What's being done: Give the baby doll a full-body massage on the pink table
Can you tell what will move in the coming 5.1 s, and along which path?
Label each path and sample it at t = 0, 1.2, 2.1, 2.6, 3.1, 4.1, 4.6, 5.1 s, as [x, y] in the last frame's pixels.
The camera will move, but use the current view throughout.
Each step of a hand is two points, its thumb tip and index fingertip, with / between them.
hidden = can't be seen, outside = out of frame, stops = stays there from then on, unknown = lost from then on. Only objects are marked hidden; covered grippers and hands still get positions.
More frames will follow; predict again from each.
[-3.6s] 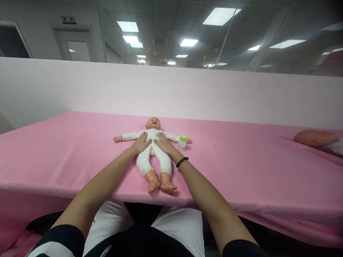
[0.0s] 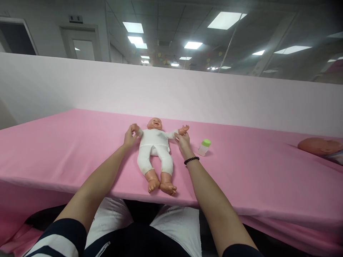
left hand: [139, 133]/[138, 127] [138, 131]/[135, 125] [133, 129]/[128, 126] [142, 133]/[140, 128] [132, 129]/[128, 126] [130, 130]/[127, 127] [146, 136]/[148, 130] [126, 127]/[125, 128]
right hand: [174, 134]/[181, 127] [173, 134]/[177, 128] [179, 134]/[183, 131] [167, 137]/[167, 131] [181, 135]/[184, 134] [185, 134]/[187, 133] [165, 135]/[167, 129] [190, 134]/[190, 134]

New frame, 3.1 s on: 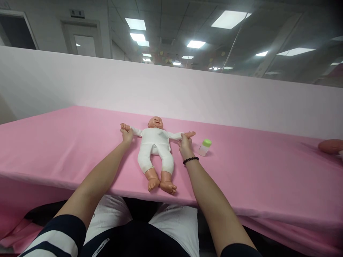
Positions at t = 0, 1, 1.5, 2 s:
left hand: [133, 128]/[128, 124] [130, 128]/[127, 125] [147, 134]/[148, 129] [127, 125]/[125, 126]
right hand: [182, 134]/[185, 133] [185, 134]/[187, 132] [166, 134]/[168, 128] [191, 133]/[190, 133]

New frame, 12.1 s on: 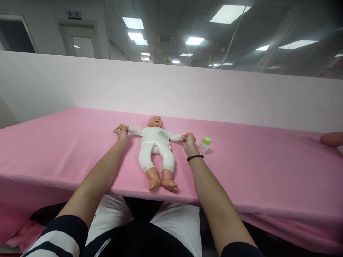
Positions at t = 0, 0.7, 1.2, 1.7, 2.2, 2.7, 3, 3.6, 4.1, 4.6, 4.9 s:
baby doll in white onesie: [155, 142] [155, 142] [155, 143] [156, 145] [155, 142] [155, 141] [156, 148] [155, 141] [155, 139] [156, 150] [156, 147]
left hand: [126, 127]/[119, 128] [128, 125]/[123, 123] [139, 119]/[140, 121] [140, 125]/[139, 125] [139, 139]/[140, 137] [137, 123]/[134, 119] [141, 121]/[138, 120] [139, 121]/[138, 120] [136, 139]/[141, 139] [142, 123]/[141, 123] [142, 116]/[141, 117]
right hand: [185, 133]/[189, 133] [184, 128]/[185, 128] [175, 122]/[174, 124] [174, 126]/[172, 128] [176, 139]/[178, 140] [179, 129]/[179, 130] [172, 122]/[171, 122] [174, 120]/[173, 119] [179, 142]/[172, 141] [171, 126]/[170, 128] [173, 115]/[171, 116]

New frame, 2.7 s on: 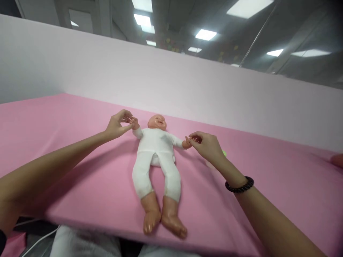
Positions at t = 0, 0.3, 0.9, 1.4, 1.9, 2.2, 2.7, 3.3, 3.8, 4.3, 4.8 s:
baby doll in white onesie: [156, 151] [155, 155] [156, 150] [156, 149] [155, 158] [155, 156] [156, 151] [155, 157] [155, 156] [155, 148] [153, 150]
left hand: [135, 125]/[132, 119] [140, 120]/[137, 119] [138, 122]/[137, 121] [131, 146]/[138, 147] [141, 123]/[140, 123] [142, 115]/[140, 116] [130, 156]/[138, 161] [137, 120]/[138, 121] [135, 122]/[129, 119] [121, 132]/[121, 132] [140, 146]/[137, 144]
right hand: [188, 139]/[188, 139] [177, 125]/[176, 125] [183, 126]/[181, 124] [188, 157]/[179, 154] [175, 130]/[173, 132] [180, 118]/[178, 118] [185, 166]/[177, 165] [179, 129]/[178, 129] [175, 135]/[185, 132] [191, 145]/[194, 147] [195, 153]/[192, 150]

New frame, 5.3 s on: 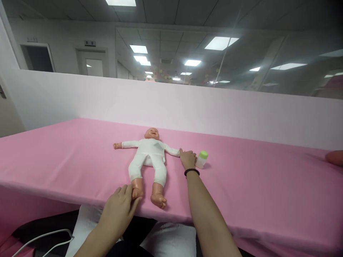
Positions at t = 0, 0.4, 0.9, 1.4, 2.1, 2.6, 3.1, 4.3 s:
left hand: [138, 197]/[134, 198] [123, 165]/[128, 156] [138, 152]/[143, 147] [120, 173]/[120, 163] [118, 178]/[115, 168] [144, 149]/[147, 144] [116, 178]/[113, 169] [128, 176]/[126, 170]
right hand: [181, 149]/[189, 152] [177, 140]/[182, 140] [163, 141]/[162, 138] [180, 142]/[183, 140] [182, 145]/[184, 144] [158, 144]/[162, 140] [184, 144]/[185, 144] [179, 143]/[183, 142]

